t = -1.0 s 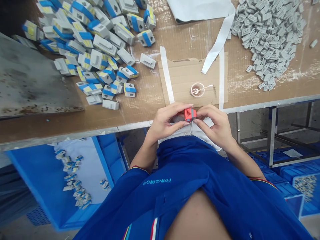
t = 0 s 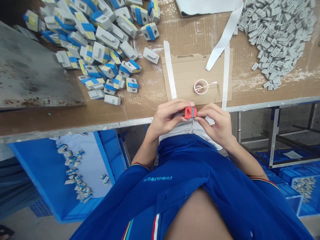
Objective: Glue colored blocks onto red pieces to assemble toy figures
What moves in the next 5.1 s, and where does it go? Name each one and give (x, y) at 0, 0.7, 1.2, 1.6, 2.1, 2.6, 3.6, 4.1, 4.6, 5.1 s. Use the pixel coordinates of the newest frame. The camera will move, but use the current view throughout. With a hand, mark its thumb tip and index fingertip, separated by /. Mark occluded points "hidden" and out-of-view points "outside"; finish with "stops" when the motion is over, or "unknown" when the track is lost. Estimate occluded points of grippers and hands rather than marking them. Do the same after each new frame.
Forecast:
left hand: (190, 122)/(195, 107) (190, 123)/(194, 108) (190, 122)/(193, 104) (190, 122)/(194, 107) (190, 120)/(194, 106) (189, 122)/(194, 105) (190, 123)/(195, 107) (192, 126)/(197, 111) (192, 120)/(192, 103) (193, 119)/(192, 101)
right hand: (194, 118)/(193, 121) (192, 117)/(193, 122) (194, 118)/(193, 121) (195, 118)/(195, 123) (194, 117)/(194, 121) (195, 119)/(194, 122) (194, 119)/(197, 123) (195, 123)/(201, 129) (215, 95)/(215, 90) (206, 83)/(201, 84)

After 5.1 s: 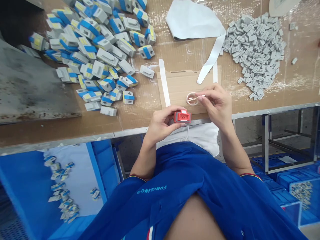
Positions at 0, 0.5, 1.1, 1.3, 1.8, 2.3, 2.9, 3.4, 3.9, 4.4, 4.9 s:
red toy torso piece: (182, 117) (183, 116) (184, 116) (184, 117) (184, 117) (184, 117) (183, 117) (182, 117) (182, 118) (180, 117) (163, 125)
gray, blue and yellow block: (147, 71) (147, 71) (147, 71) (147, 71) (147, 71) (147, 71) (147, 71) (147, 71) (147, 71) (147, 71) (146, 84)
thin glue swab: (198, 97) (203, 98) (192, 112) (192, 111) (194, 114) (191, 119) (192, 118) (187, 117) (189, 118) (198, 99) (192, 100)
left hand: (187, 128)/(185, 111) (189, 126)/(185, 110) (189, 126)/(186, 110) (189, 126)/(186, 110) (189, 126)/(187, 111) (189, 126)/(187, 112) (188, 126)/(187, 112) (187, 127)/(185, 110) (187, 127)/(185, 111) (184, 128)/(183, 111) (169, 137)/(166, 119)
right hand: (197, 96)/(194, 96) (212, 94)/(205, 96) (194, 111)/(189, 112) (193, 109)/(188, 111) (196, 115)/(191, 116) (191, 120)/(186, 122) (195, 117)/(189, 119) (187, 117)/(182, 118) (190, 117)/(182, 120) (200, 97)/(199, 84) (139, 72)/(136, 63)

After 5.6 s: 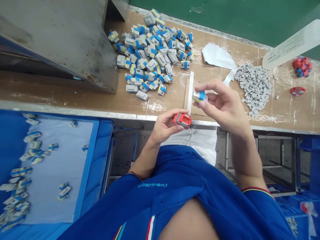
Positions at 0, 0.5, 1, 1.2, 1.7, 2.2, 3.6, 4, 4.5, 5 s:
red toy torso piece: (182, 120) (197, 121) (193, 120) (196, 118) (205, 115) (215, 113) (206, 107) (206, 118) (215, 115) (214, 115)
gray, blue and yellow block: (199, 97) (210, 120) (202, 122) (203, 123) (209, 125) (212, 122) (201, 116) (202, 110) (215, 105) (214, 105)
left hand: (184, 131)/(187, 113) (202, 132)/(200, 115) (198, 128)/(197, 113) (200, 128)/(201, 108) (214, 128)/(209, 115) (213, 126)/(215, 106) (195, 118)/(197, 103) (204, 103)/(200, 112) (208, 130)/(211, 100) (210, 125)/(215, 100)
right hand: (194, 103)/(194, 92) (210, 124)/(213, 118) (201, 127)/(204, 123) (202, 128)/(206, 125) (207, 131)/(206, 110) (215, 129)/(215, 108) (204, 128)/(212, 100) (202, 127)/(211, 105) (212, 124)/(219, 101) (214, 122)/(222, 99)

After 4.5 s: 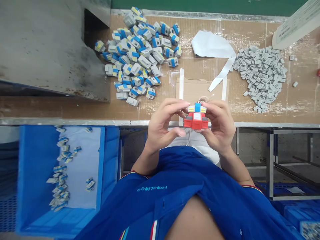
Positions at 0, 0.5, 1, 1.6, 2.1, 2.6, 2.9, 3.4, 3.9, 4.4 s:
red toy torso piece: (196, 122) (193, 123) (213, 58) (210, 60) (209, 62) (208, 61) stops
gray, blue and yellow block: (197, 109) (195, 110) (221, 24) (213, 45) (212, 47) stops
left hand: (187, 140)/(190, 105) (191, 133)/(193, 105) (205, 85)/(224, 6) (208, 68)/(214, 38) (207, 70)/(213, 40) (207, 69)/(211, 44) (207, 66)/(213, 41) (208, 70)/(212, 42) (207, 68)/(212, 41) (206, 67)/(213, 40)
right hand: (195, 131)/(200, 104) (196, 130)/(199, 103) (213, 75)/(229, 11) (209, 67)/(214, 43) (209, 70)/(212, 46) (207, 71)/(212, 46) (206, 74)/(212, 47) (206, 72)/(213, 43) stops

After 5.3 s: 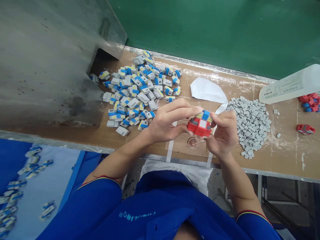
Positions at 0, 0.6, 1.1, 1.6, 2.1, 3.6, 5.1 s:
red toy torso piece: (199, 127) (199, 129) (200, 129) (200, 128) (200, 127) (217, 114) (243, 28)
gray, blue and yellow block: (205, 117) (204, 118) (205, 117) (204, 116) (205, 115) (217, 103) (249, 18)
left hand: (196, 135)/(207, 112) (196, 131)/(208, 113) (196, 135)/(208, 113) (196, 133)/(208, 112) (198, 133)/(208, 112) (197, 128)/(203, 103) (238, 44)/(239, 32)
right hand: (199, 133)/(208, 116) (200, 134)/(208, 117) (200, 133)/(208, 116) (200, 132)/(209, 115) (200, 131)/(208, 113) (208, 121)/(224, 94) (209, 104)/(205, 100)

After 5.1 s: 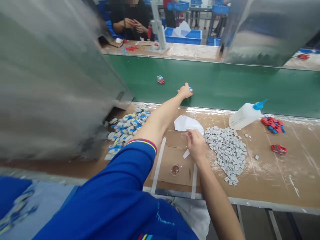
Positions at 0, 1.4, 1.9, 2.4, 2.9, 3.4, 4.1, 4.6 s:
red toy torso piece: (189, 93) (180, 111) (180, 111) (180, 111) (180, 111) hidden hidden hidden
gray, blue and yellow block: (190, 89) (182, 107) (182, 107) (182, 107) (182, 107) hidden hidden hidden
red toy torso piece: hidden hidden hidden hidden (133, 173) (153, 171) (159, 184) (164, 184)
right hand: (187, 134)/(184, 132) (189, 138)/(192, 138) (190, 137)/(191, 137) (191, 137)/(191, 137) (194, 153)/(197, 150) (200, 164)/(201, 162) (179, 171)/(182, 165) (180, 169)/(181, 169)

